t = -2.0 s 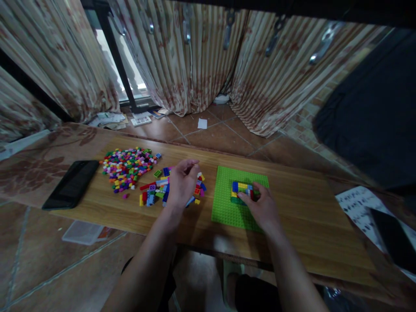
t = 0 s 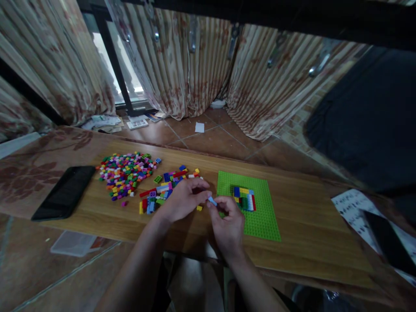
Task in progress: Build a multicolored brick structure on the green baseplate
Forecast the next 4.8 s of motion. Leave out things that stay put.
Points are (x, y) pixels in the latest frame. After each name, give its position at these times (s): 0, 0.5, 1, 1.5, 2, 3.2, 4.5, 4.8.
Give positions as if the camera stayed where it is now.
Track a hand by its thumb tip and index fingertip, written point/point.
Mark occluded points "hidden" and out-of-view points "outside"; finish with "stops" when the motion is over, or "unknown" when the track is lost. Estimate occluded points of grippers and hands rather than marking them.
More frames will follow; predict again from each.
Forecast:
long light blue brick: (212, 201) (186, 183) (179, 191) stops
yellow brick: hidden (177, 211) (179, 211) (180, 211) (213, 202) hidden (236, 200) (236, 200)
left hand: (212, 195)/(212, 192) (188, 179)/(188, 176) (180, 180)/(183, 178) (176, 185)/(180, 182) (177, 185)/(182, 179) (240, 201)/(241, 203) (239, 198)/(239, 204) (225, 184)/(223, 193)
right hand: (210, 203)/(211, 204) (210, 208)/(206, 208) (176, 217)/(179, 206) (180, 215)/(181, 205) (215, 208)/(217, 191) (253, 204)/(253, 192) (255, 190)/(252, 187) (271, 188)/(265, 184)

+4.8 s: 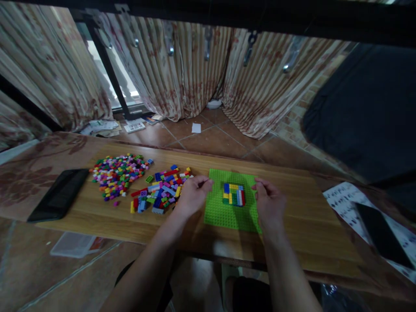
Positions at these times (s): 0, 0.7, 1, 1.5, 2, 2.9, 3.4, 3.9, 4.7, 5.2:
small orange brick: (178, 205) (178, 205) (178, 205) (179, 207) (226, 186) (227, 194) (227, 195) (227, 195) (227, 195) (208, 197)
left hand: (212, 181)/(211, 190) (134, 159)/(139, 163) (115, 166)/(114, 162) (102, 170)/(102, 164) (155, 169)/(157, 166) (221, 193)/(226, 195) (221, 194)/(226, 195) (223, 193)/(227, 193) (225, 197)/(226, 189) (227, 195)/(227, 189)
right hand: (258, 183)/(253, 180) (199, 204)/(195, 201) (183, 208)/(177, 204) (181, 209)/(176, 207) (225, 189)/(226, 187) (228, 196)/(225, 194) (228, 197)/(225, 195) (240, 189)/(243, 186) (238, 193)/(239, 187) (238, 194)/(239, 189)

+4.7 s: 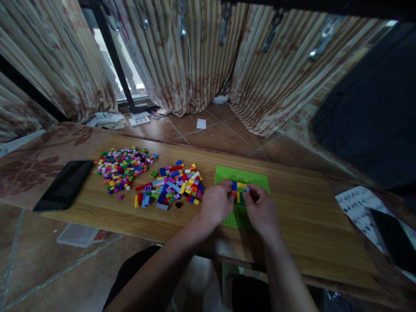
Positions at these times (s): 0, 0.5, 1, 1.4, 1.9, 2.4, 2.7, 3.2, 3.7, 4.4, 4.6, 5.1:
small orange brick: (234, 193) (214, 194) (193, 196) (176, 197) stops
dark blue brick: (162, 172) (162, 172) (162, 172) (162, 172) (162, 172) (165, 171) (189, 166) (234, 191) (235, 194) (234, 201) stops
left hand: (232, 196)/(234, 187) (235, 194)/(234, 188) (185, 188)/(191, 189) (155, 174)/(161, 167) (159, 175)/(167, 168) (162, 175)/(165, 172) (189, 173)/(191, 171) (233, 193)/(233, 197) (226, 191)/(230, 192) (232, 194)/(234, 193) stops
right hand: (246, 192)/(247, 186) (246, 193)/(247, 188) (244, 190)/(246, 186) (243, 189)/(245, 186) (242, 190)/(245, 187) (243, 190)/(244, 187) (239, 189)/(241, 181) (232, 197)/(234, 187) (235, 200)/(234, 190) (257, 194)/(254, 187) (254, 194)/(251, 189) (253, 195)/(248, 189)

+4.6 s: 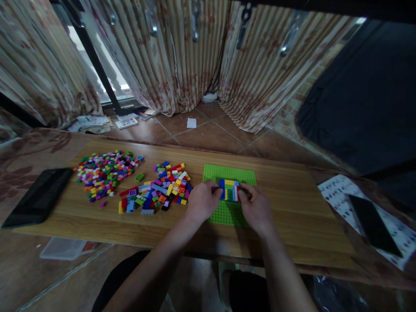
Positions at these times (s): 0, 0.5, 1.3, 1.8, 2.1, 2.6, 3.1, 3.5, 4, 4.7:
long light blue brick: (160, 189) (160, 189) (160, 189) (160, 189) (160, 189) (160, 189) (160, 189) (160, 189) (160, 189) (170, 183)
left hand: (220, 190)/(221, 191) (221, 191)/(221, 191) (206, 182)/(205, 193) (199, 179)/(199, 187) (202, 181)/(203, 188) (178, 165)/(180, 169) (157, 162)/(160, 166) (147, 162)/(150, 163) (143, 163)/(145, 165) (161, 168)/(164, 172)
right hand: (240, 190)/(238, 185) (239, 192)/(234, 186) (245, 188)/(241, 182) (209, 197)/(216, 179) (211, 194)/(220, 177) (222, 189)/(227, 177) (204, 191)/(205, 180) (171, 201)/(171, 184) (168, 195)/(163, 187) (174, 186)/(170, 184)

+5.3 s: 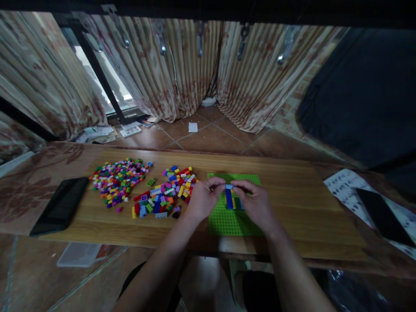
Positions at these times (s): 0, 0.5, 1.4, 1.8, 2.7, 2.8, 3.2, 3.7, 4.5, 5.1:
small orange brick: (170, 200) (170, 200) (170, 200) (170, 200) (170, 200) (170, 200) (170, 200) (170, 200) (210, 182) (256, 182)
left hand: (224, 187)/(228, 185) (226, 186)/(232, 186) (227, 184)/(231, 191) (227, 185)/(231, 192) (226, 185)/(230, 192) (226, 185)/(231, 191) (221, 183)/(227, 186) (168, 164)/(173, 166) (183, 171)/(187, 174) (219, 185)/(224, 183)
right hand: (234, 188)/(229, 185) (242, 188)/(236, 187) (239, 188)/(235, 187) (240, 185)/(234, 187) (255, 179)/(248, 180) (252, 179)/(247, 180) (251, 178)/(247, 179) (213, 192)/(207, 188) (210, 185)/(209, 180) (258, 180)/(255, 176)

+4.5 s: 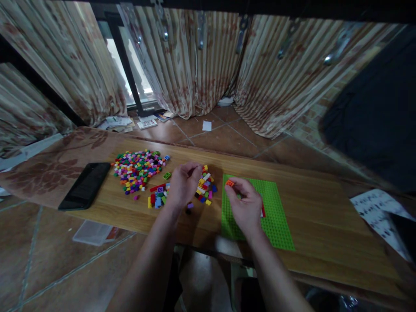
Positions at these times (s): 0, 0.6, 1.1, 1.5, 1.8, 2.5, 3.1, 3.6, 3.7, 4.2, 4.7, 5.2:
long light blue brick: (250, 193) (250, 193) (250, 193) (251, 193) (253, 193) (232, 174) (234, 189) (236, 203) (236, 204) (236, 197) (237, 191) (260, 192)
small orange brick: (230, 183) (277, 189) (274, 190) (268, 192) (265, 194) (255, 191) (248, 193) (247, 193) (246, 193) (245, 193) (247, 193) hidden
left hand: (202, 168)/(206, 171) (236, 187)/(241, 186) (243, 193)/(250, 193) (246, 192)/(248, 196) (245, 194)/(247, 198) (227, 178)/(233, 174) (227, 181)/(234, 187) (234, 188)/(243, 191) (235, 190)/(245, 190) (240, 198)/(239, 200) (233, 183)/(239, 181) (255, 188)/(258, 185)
right hand: (229, 186)/(228, 180) (280, 187)/(275, 183) (272, 191)/(269, 188) (268, 193)/(264, 190) (264, 194)/(261, 190) (257, 193)/(251, 188) (250, 194)/(244, 194) (250, 194)/(243, 191) (250, 194)/(243, 190) (249, 194)/(242, 181) (268, 189)/(266, 178) (268, 194)/(262, 191)

